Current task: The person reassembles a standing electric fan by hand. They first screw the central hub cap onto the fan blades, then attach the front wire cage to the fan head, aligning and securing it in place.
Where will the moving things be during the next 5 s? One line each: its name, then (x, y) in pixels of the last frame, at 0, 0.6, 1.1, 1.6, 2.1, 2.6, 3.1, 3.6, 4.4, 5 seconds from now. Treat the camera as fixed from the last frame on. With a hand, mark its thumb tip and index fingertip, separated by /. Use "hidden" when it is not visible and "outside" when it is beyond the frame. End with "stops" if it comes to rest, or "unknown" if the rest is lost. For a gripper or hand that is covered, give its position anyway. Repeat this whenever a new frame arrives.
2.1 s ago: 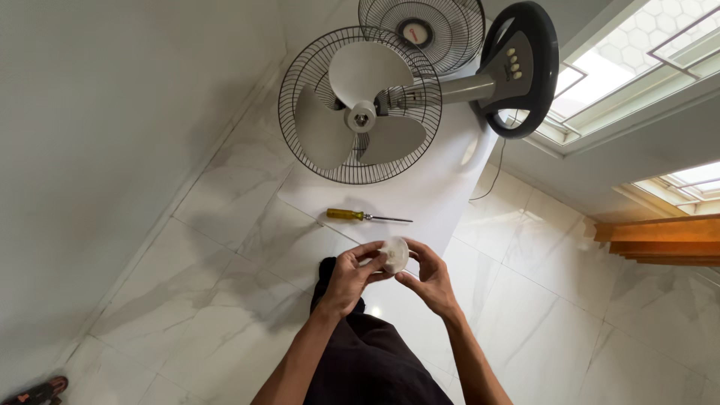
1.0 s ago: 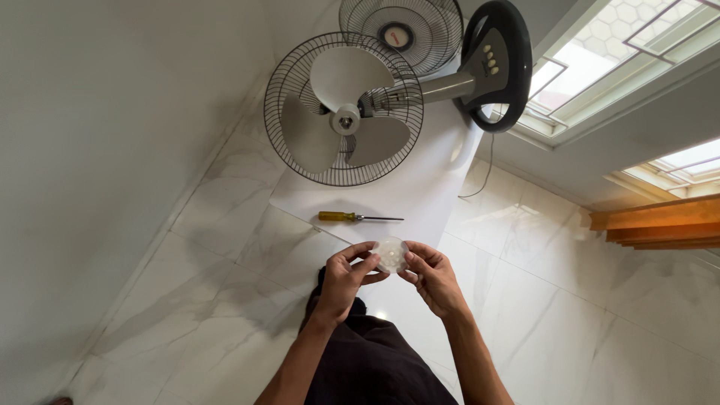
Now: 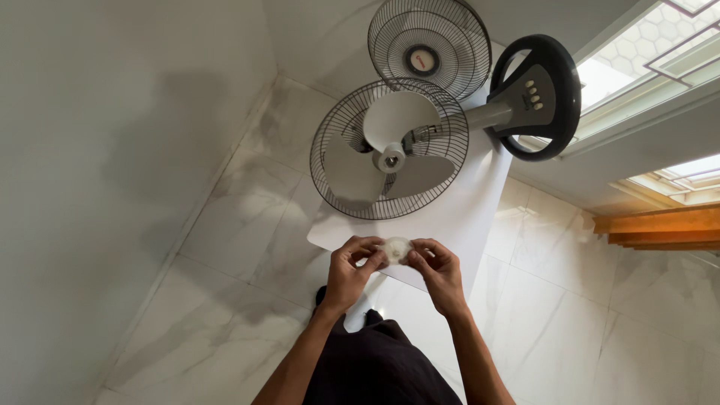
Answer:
white plastic hub cap: (396, 251) (379, 240) (373, 224) (378, 204) (394, 201) (391, 203) (393, 203) (384, 185) stops
left hand: (384, 255)/(384, 245) (364, 252)/(366, 249) (361, 215)/(364, 208) (369, 195)/(370, 189) (345, 183)/(343, 172) (312, 187)/(290, 160) (316, 178)/(291, 147) (357, 155)/(343, 130) (341, 160)/(336, 136) (365, 150)/(357, 131)
right hand: (411, 255)/(408, 246) (394, 247)/(394, 249) (395, 231)/(383, 224) (384, 212)/(381, 196) (397, 207)/(391, 198) (394, 208)/(391, 198) (392, 209)/(395, 194) (378, 197)/(387, 179) (375, 191)/(389, 175) (378, 190)/(392, 175)

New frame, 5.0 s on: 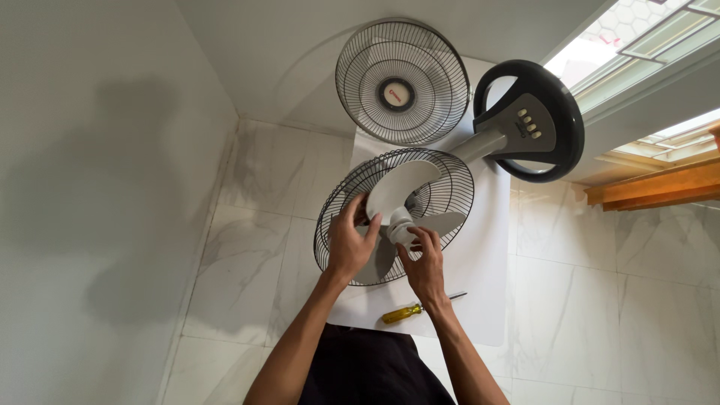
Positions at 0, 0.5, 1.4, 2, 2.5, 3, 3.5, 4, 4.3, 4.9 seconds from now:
white plastic hub cap: (403, 233) (419, 242) (415, 246) (408, 233) (406, 229) (406, 229) stops
left hand: (379, 216)/(364, 196) (360, 225)/(353, 214) (351, 248)/(339, 240) (350, 248)/(341, 235) (350, 251)/(345, 240) (352, 251)/(345, 239) (352, 250)/(346, 236) (350, 249)/(345, 240) stops
right hand: (397, 246)/(408, 228) (415, 251)/(429, 237) (417, 257)/(420, 238) (404, 247)/(413, 227) (401, 244)/(409, 226) (401, 243)/(409, 226) (402, 243)/(405, 226) (399, 248)/(398, 232) (400, 239)/(414, 226) (402, 241)/(404, 227)

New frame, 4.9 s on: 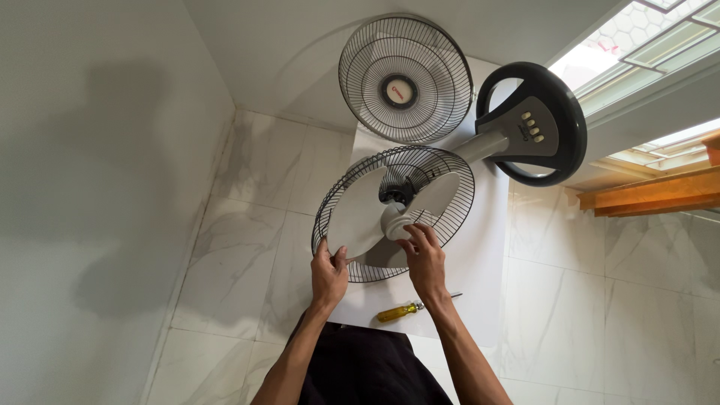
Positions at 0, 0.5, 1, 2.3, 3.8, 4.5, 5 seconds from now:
right hand: (400, 240)/(403, 226) (399, 243)/(395, 229) (398, 237)/(413, 225) (415, 251)/(396, 233) (401, 241)/(411, 227) (411, 247)/(398, 231) (401, 248)/(393, 233)

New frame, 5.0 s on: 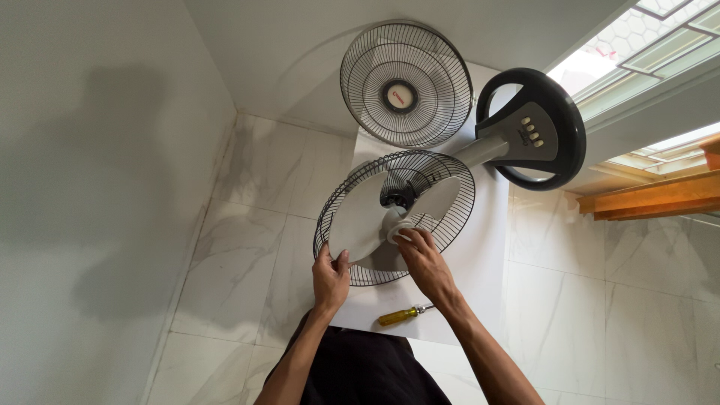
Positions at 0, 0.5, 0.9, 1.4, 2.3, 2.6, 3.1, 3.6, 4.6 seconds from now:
right hand: (401, 252)/(393, 237) (400, 244)/(419, 227) (400, 242)/(408, 240) (403, 246)/(407, 231) (397, 251)/(395, 238) (399, 245)/(404, 231) (400, 244)/(412, 239) (403, 247)/(408, 230) (414, 254)/(396, 237)

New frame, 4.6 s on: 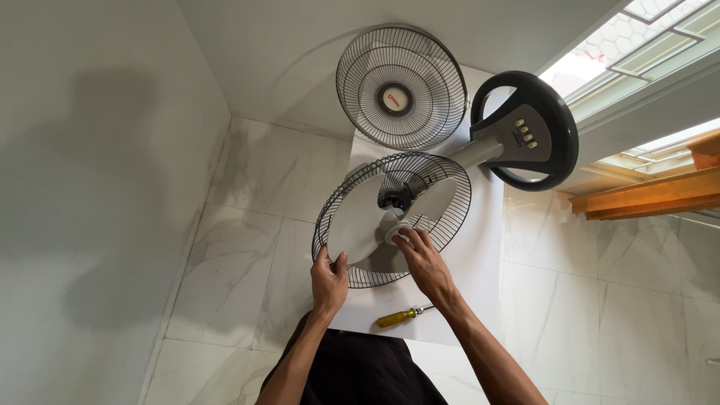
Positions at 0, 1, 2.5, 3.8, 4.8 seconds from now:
right hand: (413, 255)/(394, 237) (399, 243)/(407, 240) (402, 257)/(389, 240) (395, 239)/(406, 235) (399, 250)/(390, 235)

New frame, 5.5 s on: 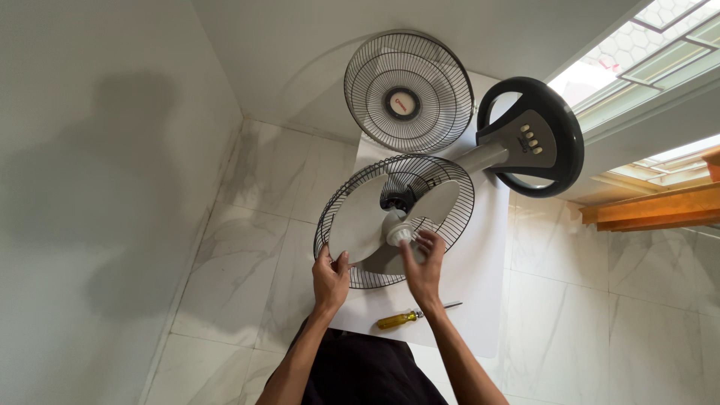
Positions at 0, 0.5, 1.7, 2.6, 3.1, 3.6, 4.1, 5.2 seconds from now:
right hand: (402, 243)/(421, 231) (418, 238)/(405, 244) (399, 240)/(408, 238) (418, 231)/(407, 242) (399, 238)/(408, 241) (393, 244)/(414, 230) (406, 230)/(388, 240) (399, 247)/(397, 230)

